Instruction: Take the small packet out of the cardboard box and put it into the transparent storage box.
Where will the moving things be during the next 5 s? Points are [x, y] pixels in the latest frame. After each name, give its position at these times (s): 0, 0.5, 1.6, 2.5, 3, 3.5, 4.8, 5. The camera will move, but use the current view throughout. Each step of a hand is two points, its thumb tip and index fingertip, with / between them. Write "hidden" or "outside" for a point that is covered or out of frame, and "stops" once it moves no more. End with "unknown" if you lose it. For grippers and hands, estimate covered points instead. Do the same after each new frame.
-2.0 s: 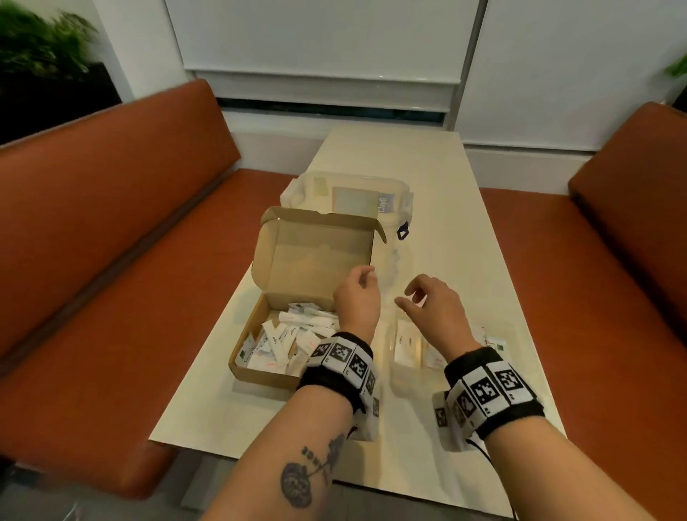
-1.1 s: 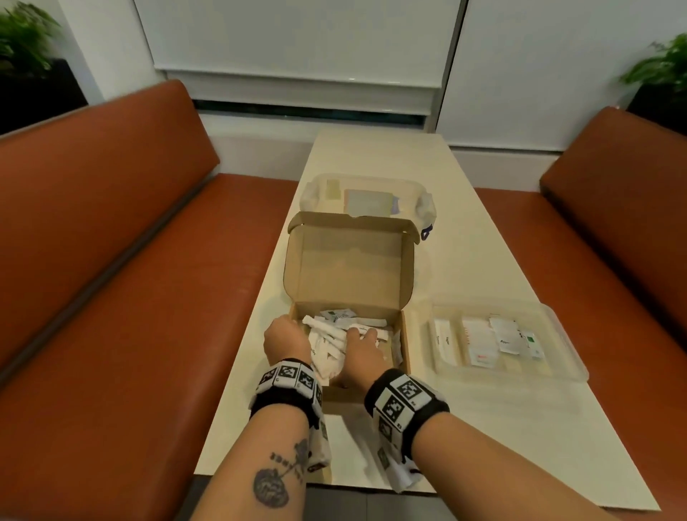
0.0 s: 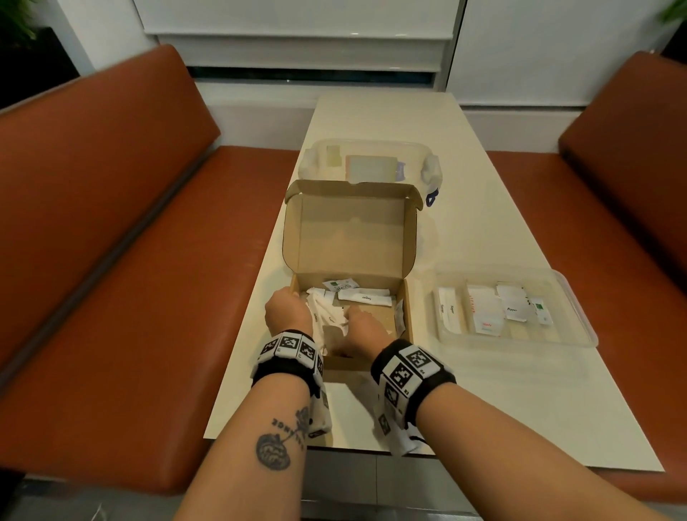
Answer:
bunch of small white packets: hidden hidden [394, 272] [489, 275] [476, 274] [495, 287] [481, 276] [442, 258]
long white stick packet: hidden hidden hidden hidden [520, 265] [521, 276] [499, 244] [490, 261]
left hand: [290, 294]/[294, 302] [290, 295]/[294, 303] [384, 261]/[396, 249] [496, 266]/[505, 269] [489, 272]/[484, 267] [496, 278]/[512, 275] [492, 258]/[493, 263] [455, 255]/[453, 249]
right hand: [330, 342]/[347, 316] [344, 339]/[348, 331] [421, 254]/[410, 267] [506, 278]/[512, 277] [510, 267]/[512, 258] [520, 249]/[512, 263] [495, 248]/[495, 261] [491, 254]/[493, 258]

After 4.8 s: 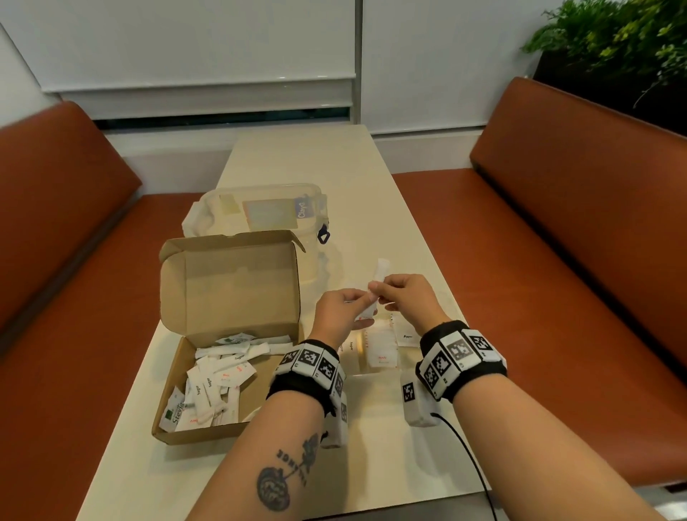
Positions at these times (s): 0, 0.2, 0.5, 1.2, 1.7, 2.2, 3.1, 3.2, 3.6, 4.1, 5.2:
bunch of small white packets: [366, 312] [331, 297] [341, 313] [332, 298] [331, 299] [331, 300] [346, 300] [353, 300] [370, 307] [391, 311] [346, 312]
long white stick packet: [380, 277] [376, 294] [357, 317] hidden hidden [356, 351] [356, 351] [356, 351] hidden hidden hidden
white packet with red print: hidden hidden hidden hidden hidden hidden hidden hidden [384, 301] [406, 301] [383, 350]
left hand: [373, 293]/[376, 296] [342, 292]/[342, 286] [353, 294]/[357, 302] [338, 291]/[340, 287] [338, 296]/[339, 290] [338, 297]/[340, 290] [345, 297]/[339, 271] [350, 294]/[356, 278] [369, 295]/[376, 288] [397, 295]/[405, 291] [340, 294]/[343, 284]
right hand: [371, 283]/[374, 296] [371, 289]/[376, 291] [351, 311]/[362, 306] [357, 334]/[351, 339] [359, 329]/[355, 332] [355, 335]/[348, 329] [368, 290]/[365, 282] [367, 290]/[365, 283] [394, 292]/[395, 295] [407, 309]/[415, 281] [390, 352]/[389, 349]

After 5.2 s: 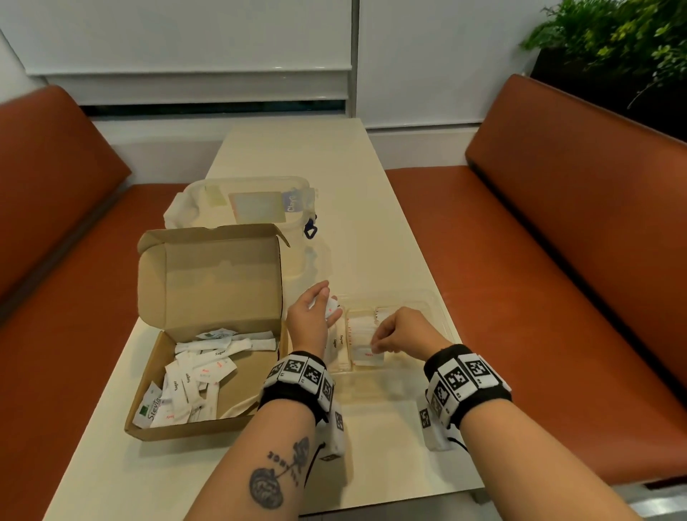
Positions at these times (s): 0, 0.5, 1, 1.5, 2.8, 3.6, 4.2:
bunch of small white packets: [330, 308] [333, 310] [335, 310] [344, 313] stops
left hand: [324, 290]/[327, 280] [327, 292]/[331, 282] [330, 292]/[334, 283] [335, 297]/[326, 276] [332, 304]/[338, 287] stops
right hand: [373, 350]/[372, 346] [369, 352]/[372, 348] [365, 355]/[373, 348] [355, 303]/[359, 308] [400, 329]/[394, 330] [401, 331]/[398, 331] [376, 307]/[386, 313]

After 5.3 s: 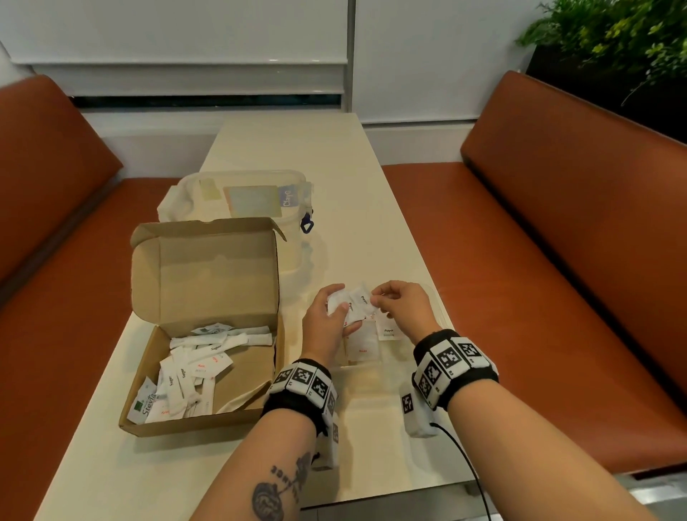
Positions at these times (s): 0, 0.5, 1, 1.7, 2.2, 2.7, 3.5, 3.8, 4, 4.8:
small white packet: [364, 301] [385, 318] [384, 321] hidden hidden hidden hidden hidden hidden hidden
small white packet: hidden hidden hidden hidden [364, 293] [385, 318] [383, 319] [381, 319] hidden hidden
right hand: [374, 299]/[373, 297] [395, 324]/[388, 324] [401, 330]/[396, 332] [356, 299]/[367, 312] [368, 298]/[373, 296] [400, 325]/[395, 330] [399, 322]/[395, 324] [384, 305]/[388, 310] [348, 304]/[359, 305] [399, 315]/[398, 310]

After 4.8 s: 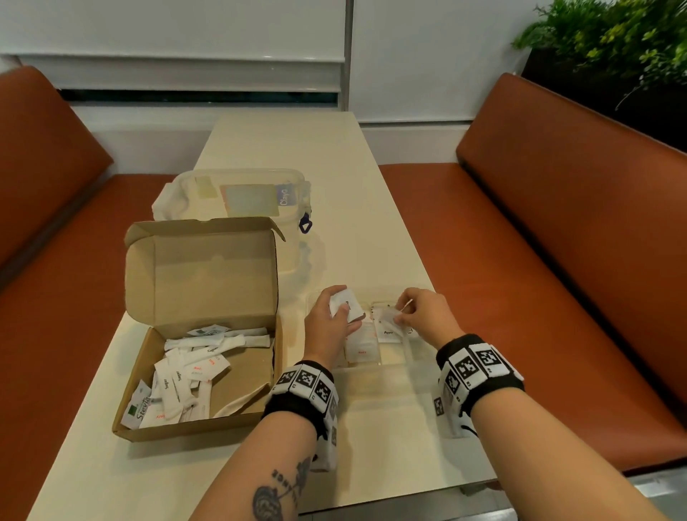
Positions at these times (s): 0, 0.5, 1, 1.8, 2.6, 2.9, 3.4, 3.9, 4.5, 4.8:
bunch of small white packets: [347, 305] [347, 307] [347, 306] [343, 307] [334, 307] [334, 307] [335, 307] [344, 322] hidden hidden
small white packet: hidden hidden hidden [358, 303] [384, 322] [384, 324] [382, 321] hidden hidden hidden
white packet with red print: hidden hidden hidden hidden hidden hidden hidden [348, 310] [364, 312] [368, 304]
left hand: [342, 304]/[350, 288] [343, 305]/[349, 289] [342, 304]/[350, 289] [345, 301]/[352, 287] [342, 302]/[348, 286] [343, 302]/[348, 285] [342, 301]/[344, 286] [339, 290]/[350, 283] [362, 304]/[363, 304] [359, 299]/[358, 303]
right hand: [398, 316]/[397, 312] [389, 331]/[387, 326] [401, 327]/[392, 330] [361, 306]/[370, 305] [389, 326]/[387, 328] [403, 334]/[398, 333] [390, 322]/[393, 321] [344, 303]/[350, 306] [361, 305]/[367, 285] [377, 291]/[377, 291]

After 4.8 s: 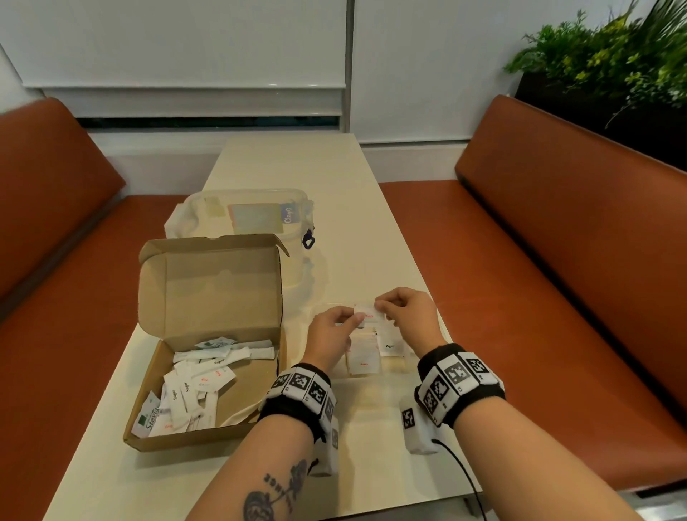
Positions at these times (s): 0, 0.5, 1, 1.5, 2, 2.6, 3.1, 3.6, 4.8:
white packet with red print: [368, 316] [366, 329] [364, 346] [358, 348] [356, 345] hidden hidden hidden hidden
white packet with dark print: hidden hidden hidden [329, 335] [332, 334] [351, 306] [361, 312] [377, 312] [384, 337]
left hand: [360, 311]/[359, 315] [363, 306]/[364, 311] [327, 315]/[335, 305] [323, 320]/[330, 303] [326, 319]/[334, 302] [337, 311]/[340, 297] [360, 313]/[361, 308] [336, 311]/[339, 300] [309, 343]/[314, 300]
right hand: [377, 303]/[377, 304] [367, 309]/[368, 316] [368, 346]/[372, 349] [369, 363]/[373, 356] [362, 359]/[369, 358] [362, 299]/[359, 305] [356, 316]/[364, 304] [381, 306]/[383, 306] [400, 347]/[395, 348]

